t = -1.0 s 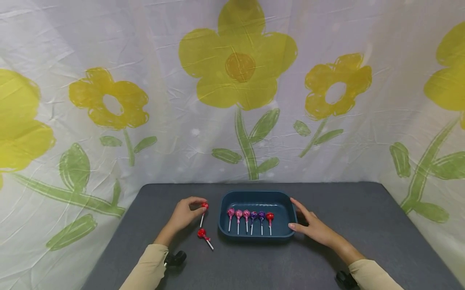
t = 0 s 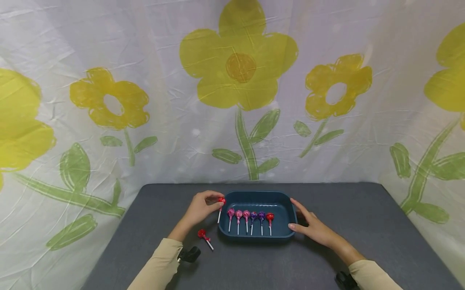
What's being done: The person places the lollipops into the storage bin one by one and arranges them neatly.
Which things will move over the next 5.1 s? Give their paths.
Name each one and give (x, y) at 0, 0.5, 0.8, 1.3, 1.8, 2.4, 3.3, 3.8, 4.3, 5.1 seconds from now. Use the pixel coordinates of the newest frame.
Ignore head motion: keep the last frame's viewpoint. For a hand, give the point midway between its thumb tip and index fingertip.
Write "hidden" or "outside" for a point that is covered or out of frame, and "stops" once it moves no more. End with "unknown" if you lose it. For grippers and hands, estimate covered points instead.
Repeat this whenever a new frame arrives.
red lollipop: (222, 201) (227, 202) (230, 201) (233, 201) (238, 201) (241, 201) (249, 201) (256, 204) (261, 207) (268, 210)
left hand: (220, 200) (225, 199) (228, 199) (231, 199) (235, 199) (240, 199) (248, 200) (255, 203) (260, 205) (266, 208)

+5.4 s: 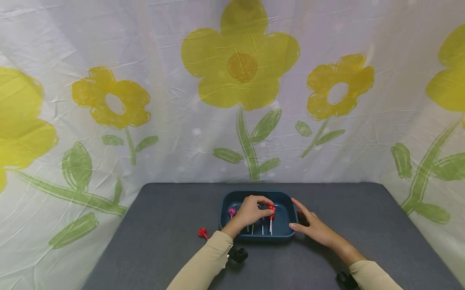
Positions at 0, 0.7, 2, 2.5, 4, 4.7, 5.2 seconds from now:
red lollipop: (272, 210) (277, 211) (280, 215) stops
left hand: (270, 208) (275, 209) (277, 213) (277, 214) stops

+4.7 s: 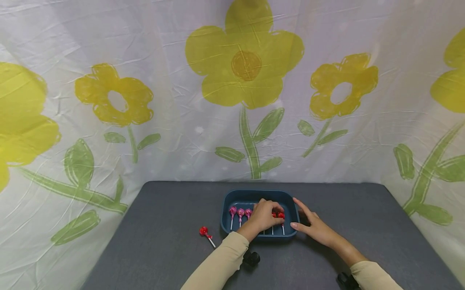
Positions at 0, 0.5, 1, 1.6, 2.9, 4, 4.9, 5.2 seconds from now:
left hand: (280, 216) (280, 216) (279, 216) (280, 215) (280, 213) (247, 197) (208, 215) (204, 224)

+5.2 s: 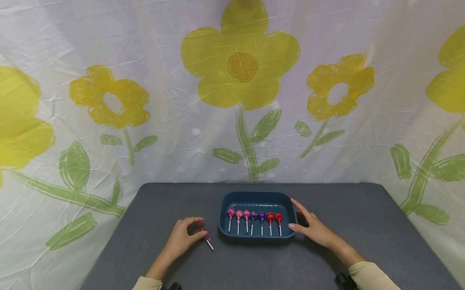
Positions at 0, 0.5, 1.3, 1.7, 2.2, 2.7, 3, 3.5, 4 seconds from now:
red lollipop: (205, 236) (204, 236) (206, 234) (208, 227) (209, 217) (220, 211) (232, 207) (256, 204) hidden
left hand: (202, 225) (201, 231) (201, 229) (202, 223) (204, 214) (216, 207) (228, 203) (252, 199) unknown

